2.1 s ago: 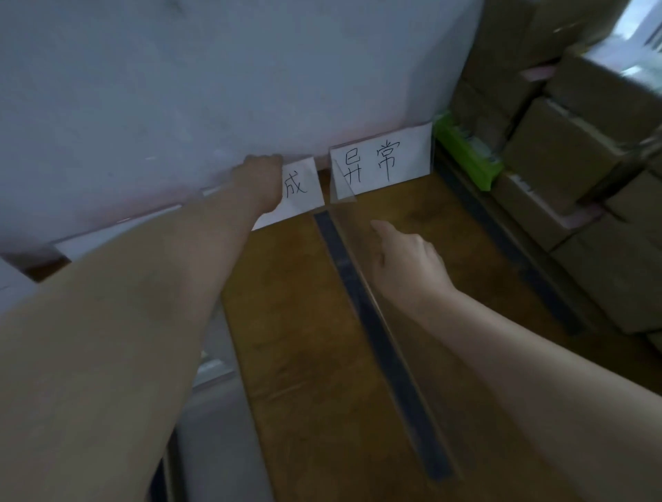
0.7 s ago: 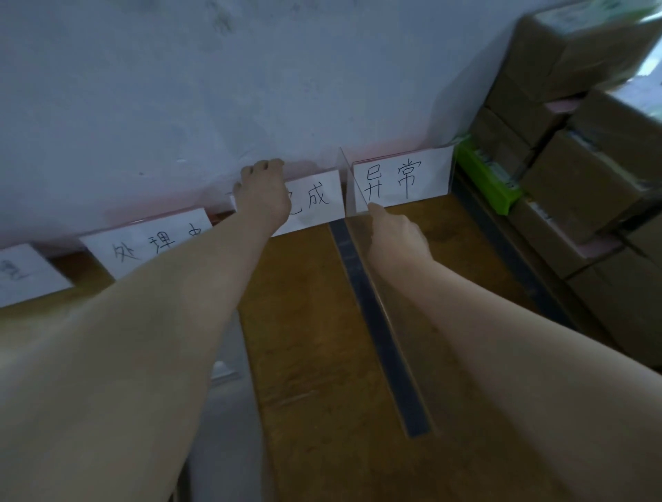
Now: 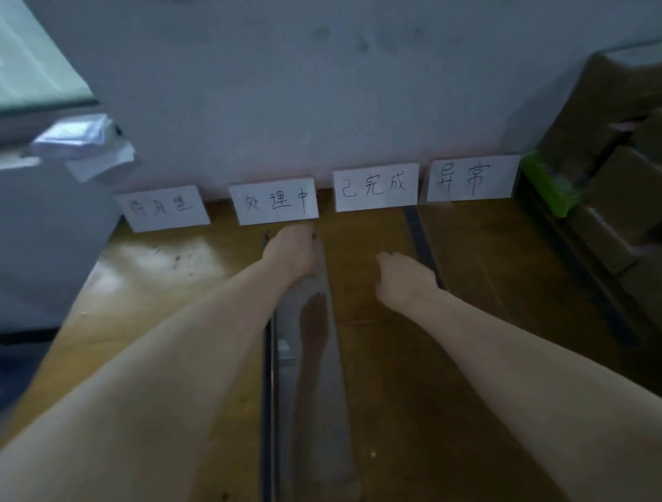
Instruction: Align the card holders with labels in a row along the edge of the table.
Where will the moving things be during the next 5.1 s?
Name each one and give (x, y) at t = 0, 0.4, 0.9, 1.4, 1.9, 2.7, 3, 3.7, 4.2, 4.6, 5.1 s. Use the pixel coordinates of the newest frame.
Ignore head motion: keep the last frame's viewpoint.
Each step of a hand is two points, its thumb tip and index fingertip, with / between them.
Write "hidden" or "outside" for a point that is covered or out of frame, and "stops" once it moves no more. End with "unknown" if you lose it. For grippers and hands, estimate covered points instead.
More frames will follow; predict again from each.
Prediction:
clear divider with black base strip: (308, 367) (310, 354) (278, 371) (200, 368) (206, 356) (342, 322) (340, 320) (328, 293) (320, 276) stops
clear divider with black base strip: hidden (306, 358) (270, 375) (185, 372) (165, 363) (189, 371) stops
clear divider with black base strip: hidden (306, 358) (270, 375) (185, 372) (165, 363) (189, 371) stops
white label card 处理中: (274, 201) (274, 201) (274, 201) (274, 201) (274, 201) (274, 201) (274, 201) (261, 205) (271, 191) stops
left hand: (307, 246)/(309, 235) (272, 356)/(260, 360) (230, 375)/(227, 373) (119, 379)/(119, 386) (128, 325)/(110, 363) (265, 237)/(266, 218) (271, 196)/(277, 166) (256, 187)/(266, 180) (265, 171)/(276, 167) (265, 181)/(272, 164) (223, 213)/(232, 193)
right hand: (382, 279)/(377, 265) (323, 356)/(327, 339) (285, 358)/(298, 354) (189, 335)/(190, 338) (187, 312)/(177, 320) (324, 273)/(335, 261) (332, 265)/(335, 252) (319, 241)/(320, 231) (314, 223)/(313, 214) (317, 224)/(317, 201) (271, 245)/(274, 220)

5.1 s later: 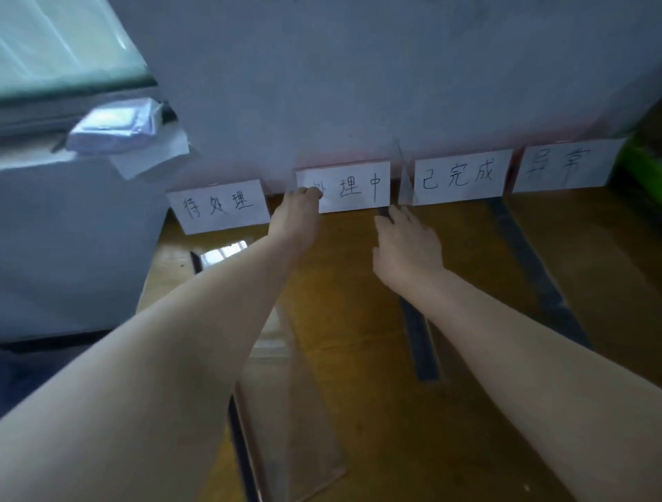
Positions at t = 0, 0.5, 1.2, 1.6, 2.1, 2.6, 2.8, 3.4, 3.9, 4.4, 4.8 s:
clear divider with black base strip: (274, 373) (267, 366) (270, 380) (277, 380) (291, 377) (307, 362) (306, 355) (299, 340) (288, 334) (277, 305) (274, 303)
clear divider with black base strip: (274, 373) (274, 358) (285, 366) (300, 359) (300, 362) (248, 371) (255, 375) stops
left hand: (309, 210)/(315, 187) (229, 354)/(194, 336) (214, 382)/(199, 404) (194, 396)/(201, 400) (212, 389)/(221, 388) (150, 386)/(154, 384) (170, 327)/(168, 310) (205, 227)/(216, 199) (212, 186)/(227, 182) (211, 183)/(233, 176) (217, 188)/(218, 167)
right hand: (380, 248)/(378, 219) (299, 367)/(296, 344) (261, 362)/(265, 345) (271, 340)/(265, 326) (286, 349)/(280, 335) (300, 329)/(301, 295) (290, 323)/(296, 288) (283, 273)/(288, 254) (279, 267)/(286, 240) (268, 242)/(272, 219) (265, 236)/(276, 211)

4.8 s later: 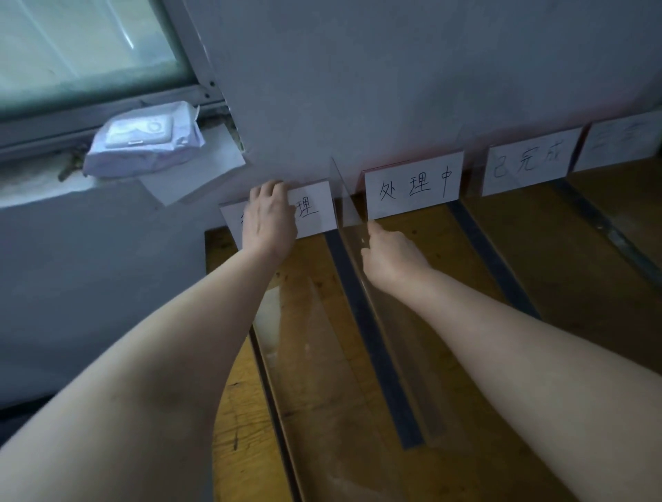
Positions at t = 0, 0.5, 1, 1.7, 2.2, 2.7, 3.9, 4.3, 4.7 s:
clear divider with black base strip: (383, 326) (392, 336) (392, 336) (392, 336) (392, 336) (392, 336) (397, 322) (391, 321) (391, 318)
clear divider with black base strip: (316, 393) (316, 393) (292, 401) (261, 395) (262, 394) (263, 382) (225, 340) (232, 329) (234, 329)
left hand: (288, 202)/(283, 177) (291, 371)/(264, 380) (291, 493)/(291, 492) outside/(212, 485) (170, 472)/(179, 444) (150, 441)/(110, 405) (187, 369)/(189, 355) (183, 350)/(191, 338) (193, 333)/(181, 325)
right hand: (368, 251)/(371, 220) (375, 318)/(361, 263) (386, 401)/(351, 365) (352, 422)/(316, 397) (299, 423)/(275, 406) (272, 403)/(267, 402) (427, 339)/(408, 269) (408, 343)/(396, 272) (396, 343)/(380, 270)

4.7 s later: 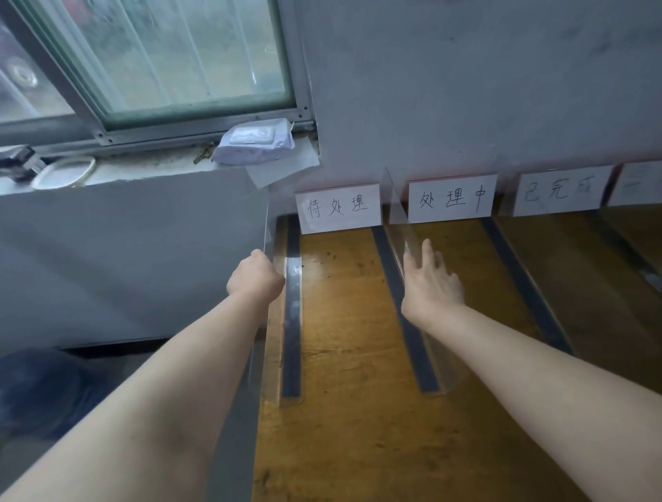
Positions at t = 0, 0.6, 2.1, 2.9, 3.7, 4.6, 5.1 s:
clear divider with black base strip: (281, 305) (282, 308) (284, 307) (286, 311) (290, 311) (290, 310) (301, 294)
left hand: (268, 271)/(259, 266) (270, 241)/(268, 233) (277, 241)/(279, 227) (270, 284)/(276, 288) (272, 295)/(277, 300) (286, 274)/(273, 254) (296, 282)/(306, 275)
right hand: (415, 302)/(410, 245) (332, 230)/(314, 201) (324, 191)/(319, 189) (408, 253)/(404, 222) (440, 282)/(424, 268) (402, 278)/(399, 251) (404, 297)/(396, 270)

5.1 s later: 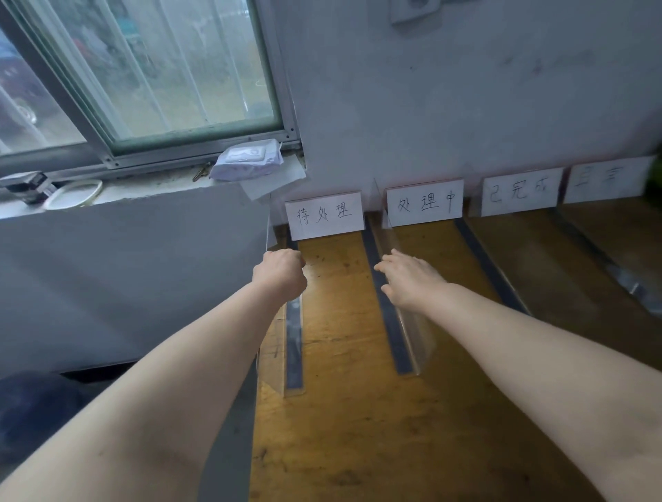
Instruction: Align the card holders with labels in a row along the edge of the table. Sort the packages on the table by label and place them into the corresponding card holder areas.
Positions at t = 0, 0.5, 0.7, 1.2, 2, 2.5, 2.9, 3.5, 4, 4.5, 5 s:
left hand: (288, 275)/(297, 270) (468, 291)/(464, 265) (605, 329)/(587, 294) outside outside outside outside outside outside outside outside
right hand: (383, 283)/(376, 261) (547, 324)/(530, 290) outside outside outside outside outside outside outside outside outside

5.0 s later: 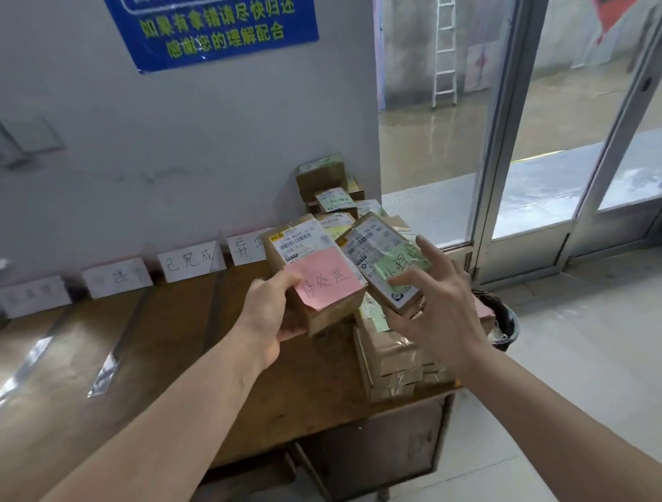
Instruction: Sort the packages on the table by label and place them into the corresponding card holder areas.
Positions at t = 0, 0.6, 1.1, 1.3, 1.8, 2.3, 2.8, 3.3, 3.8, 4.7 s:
cardboard package with pink note: (314, 272) (66, 389) outside outside outside outside outside outside outside outside
cardboard package with green note: (385, 264) (172, 329) outside outside outside (48, 324) (75, 315) (65, 309) stops
left hand: (301, 271)/(299, 271) (22, 398)/(43, 390) outside outside outside outside outside outside outside outside
right hand: (385, 322)/(386, 288) (149, 382)/(154, 328) outside outside outside (9, 337)/(42, 311) (43, 342)/(61, 312) (49, 321)/(59, 291) outside outside

